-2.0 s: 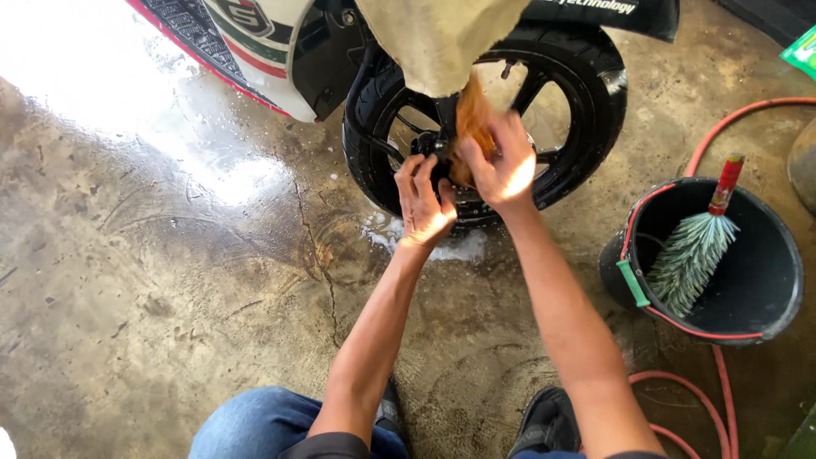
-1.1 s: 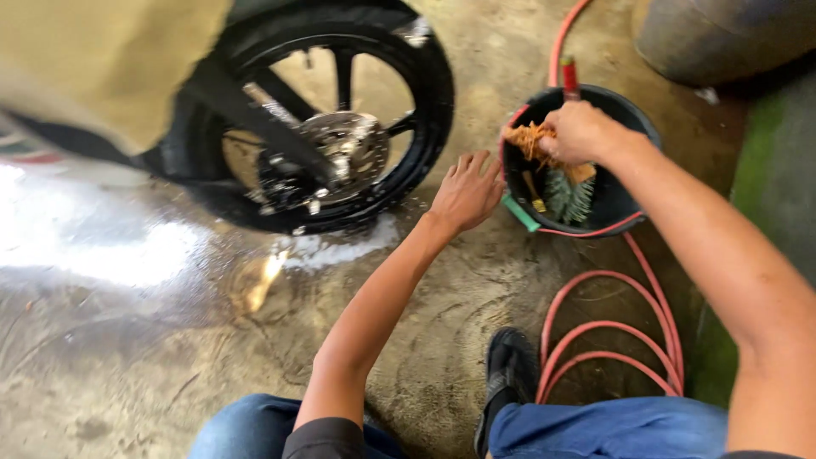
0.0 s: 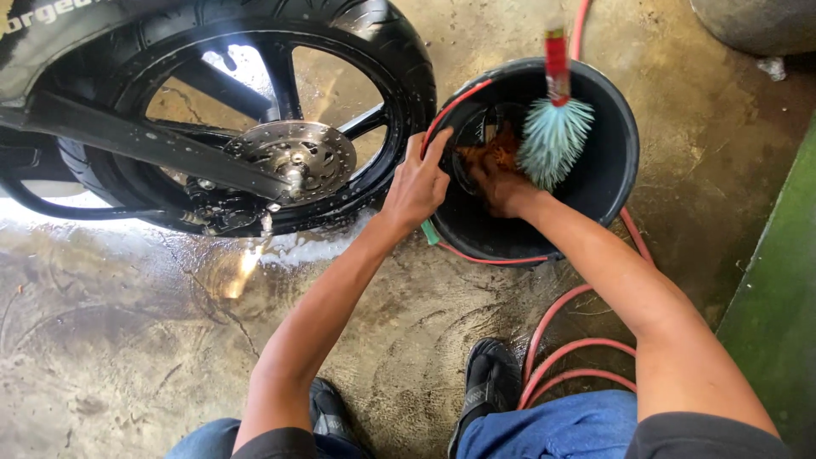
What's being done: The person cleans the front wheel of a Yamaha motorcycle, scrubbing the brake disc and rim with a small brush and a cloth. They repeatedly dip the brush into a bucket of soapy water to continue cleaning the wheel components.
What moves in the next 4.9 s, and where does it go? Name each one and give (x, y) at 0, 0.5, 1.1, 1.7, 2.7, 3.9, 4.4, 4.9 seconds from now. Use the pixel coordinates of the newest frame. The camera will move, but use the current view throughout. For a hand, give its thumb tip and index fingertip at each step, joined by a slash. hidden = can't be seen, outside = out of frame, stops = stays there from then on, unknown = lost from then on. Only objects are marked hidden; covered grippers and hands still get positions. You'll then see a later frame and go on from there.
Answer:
orange cloth: (495, 156) (468, 165) stops
small wooden-handled paintbrush: hidden hidden (545, 126) (264, 166) (288, 166) (291, 150) (296, 150) (326, 160)
black bucket with red handle: (530, 162) (522, 145) (514, 124) stops
left hand: (441, 172)/(452, 127) (447, 168)/(450, 125) (385, 173)/(389, 149) (284, 176)/(257, 141) (301, 160)/(258, 106) (302, 160)/(251, 101) (294, 172)/(235, 106) (287, 167)/(232, 104)
right hand: (482, 194)/(466, 152) (489, 187)/(493, 140) (542, 136)/(538, 134) (258, 175)/(240, 159) (272, 163)/(276, 165) (283, 152)/(277, 146) (278, 153)/(276, 141) (301, 159)/(302, 153)

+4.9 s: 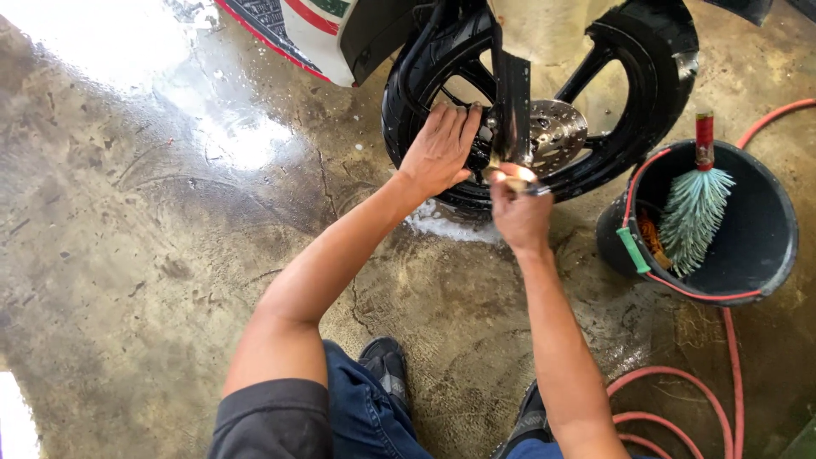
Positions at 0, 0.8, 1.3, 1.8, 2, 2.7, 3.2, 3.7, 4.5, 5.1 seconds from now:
small wooden-handled paintbrush: (518, 181) (534, 177) (530, 181) (508, 177) (493, 177) (520, 158) (537, 158) (505, 163) (507, 155) (518, 162)
left hand: (461, 170)/(474, 103) (463, 171)/(473, 104) (462, 172)/(475, 104) (463, 150)/(478, 106) (463, 147)/(477, 106) (473, 148)/(462, 135) (479, 147)/(467, 116) (479, 143)/(477, 107) (475, 162)/(481, 103) (477, 161)/(481, 105)
right hand: (497, 170)/(498, 165) (513, 173)/(508, 171) (509, 174)/(508, 165) (502, 177)/(497, 174) (485, 168)/(487, 165) (498, 148)/(503, 138) (509, 143)/(511, 131) (498, 164)/(500, 150) (492, 148)/(496, 140) (502, 154)/(503, 149)

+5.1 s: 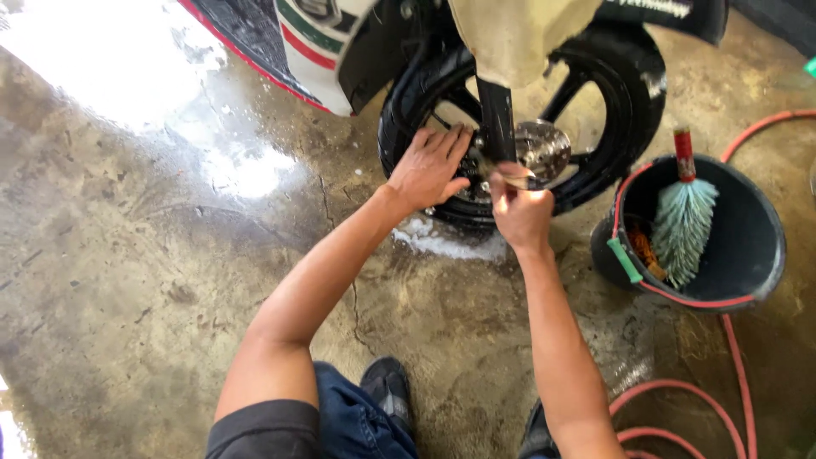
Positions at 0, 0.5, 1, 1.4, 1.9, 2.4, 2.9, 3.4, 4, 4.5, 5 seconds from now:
small wooden-handled paintbrush: (509, 179) (500, 186) (505, 165) (519, 163) (533, 169) (520, 176) (494, 189) (519, 179) (545, 155) (543, 144) (536, 154)
right hand: (494, 172)/(495, 167) (486, 171)/(488, 163) (486, 165)/(490, 159) (499, 164)/(498, 159) (506, 165)/(506, 162) (497, 171)/(500, 164) (481, 174)/(483, 166) (508, 175)/(508, 167) (524, 142)/(527, 126) (523, 128)/(525, 111) (522, 150)/(525, 137)

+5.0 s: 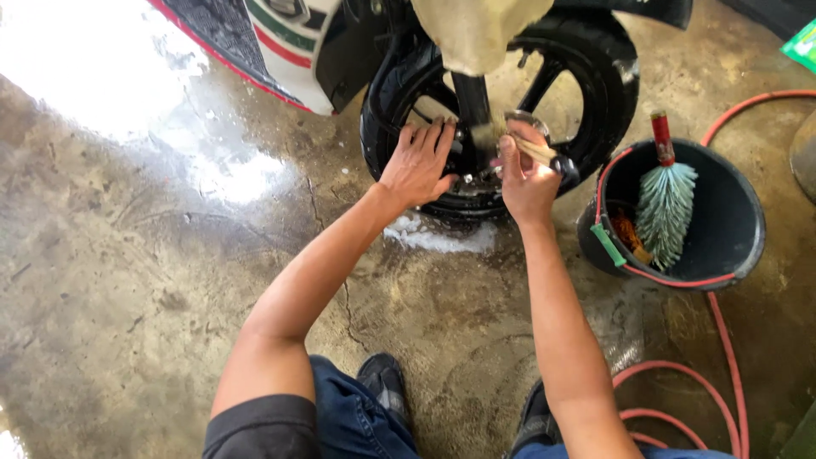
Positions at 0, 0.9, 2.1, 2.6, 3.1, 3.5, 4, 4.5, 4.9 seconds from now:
small wooden-handled paintbrush: (523, 147) (536, 158) (537, 178) (574, 99) (549, 122) (557, 109) (542, 124) (573, 94) (558, 108)
left hand: (457, 179)/(451, 121) (458, 179)/(457, 117) (459, 181)/(456, 119) (463, 180)/(460, 120) (482, 162)/(490, 122) (494, 150)/(490, 112) (493, 148)/(492, 112) (498, 151)/(496, 118) (501, 148)/(497, 120)
right hand: (509, 143)/(511, 130) (518, 151)/(519, 137) (524, 169)/(527, 160) (553, 94)/(558, 84) (551, 119)/(544, 115) (549, 114)/(548, 101) (540, 126)/(537, 114) (563, 95)/(562, 87) (552, 111)/(547, 106)

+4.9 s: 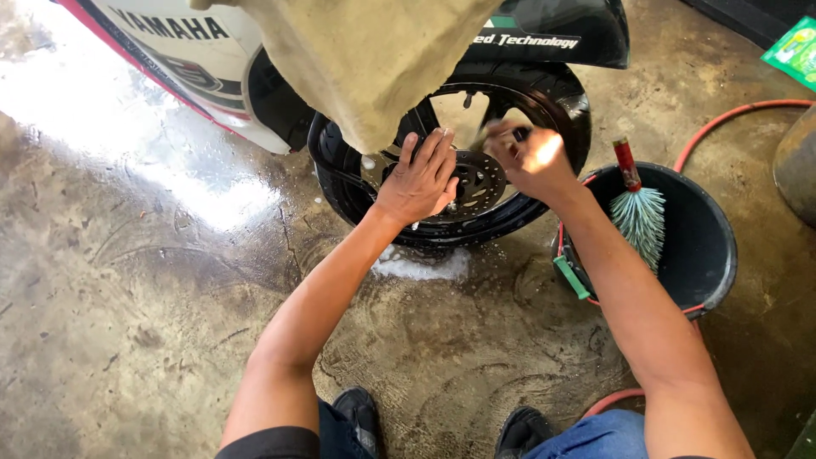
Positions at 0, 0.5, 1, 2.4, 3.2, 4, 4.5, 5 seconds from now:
small wooden-handled paintbrush: (502, 135) (516, 123) (498, 137) (501, 128) (525, 109) (537, 107) (518, 116) (504, 141)
right hand: (496, 138)/(491, 134) (506, 127)/(505, 126) (494, 137)/(492, 131) (495, 123)/(512, 135) (496, 114)/(512, 124) (508, 111)/(509, 104) (500, 115)/(504, 112) (495, 131)/(500, 137)

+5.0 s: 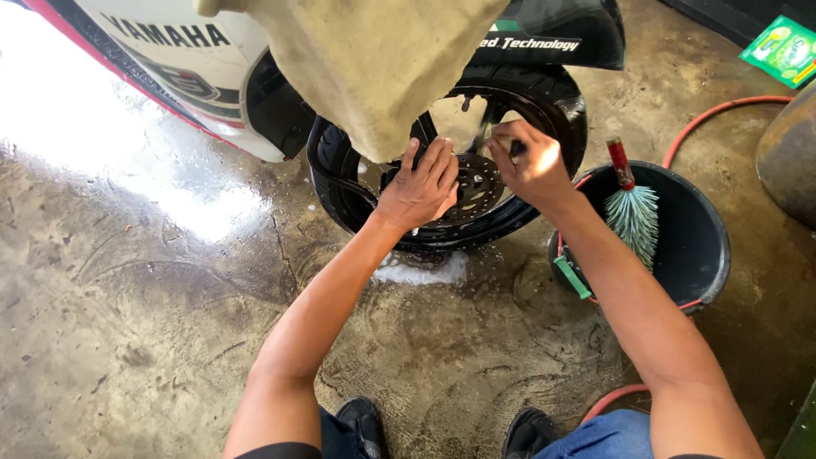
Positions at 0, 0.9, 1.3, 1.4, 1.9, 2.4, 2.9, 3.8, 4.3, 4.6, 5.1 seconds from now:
small wooden-handled paintbrush: (502, 145) (552, 115) (533, 174) (528, 180) (518, 175) (522, 147) (536, 145) (532, 130) (505, 137) (506, 135) (524, 122)
black motorcycle front wheel: (447, 157) (447, 157) (447, 157) (447, 157) (448, 145) (451, 135) (457, 153) (461, 141) stops
left hand: (457, 180)/(452, 153) (454, 172)/(451, 144) (456, 159)/(471, 137) (462, 155)/(475, 135) (480, 145)/(478, 144) (455, 145)/(453, 134) (473, 161)/(467, 153) (458, 186)/(461, 130) (462, 185)/(465, 129) (465, 182)/(469, 126) (460, 191)/(462, 127)
right hand: (493, 136)/(498, 142) (538, 124)/(537, 126) (527, 165)/(525, 172) (520, 166)/(516, 172) (509, 168)/(507, 170) (514, 138)/(507, 148) (522, 144)/(516, 154) (533, 119)/(530, 126) (511, 133)/(506, 131) (501, 138)/(494, 130) (514, 120)/(514, 108)

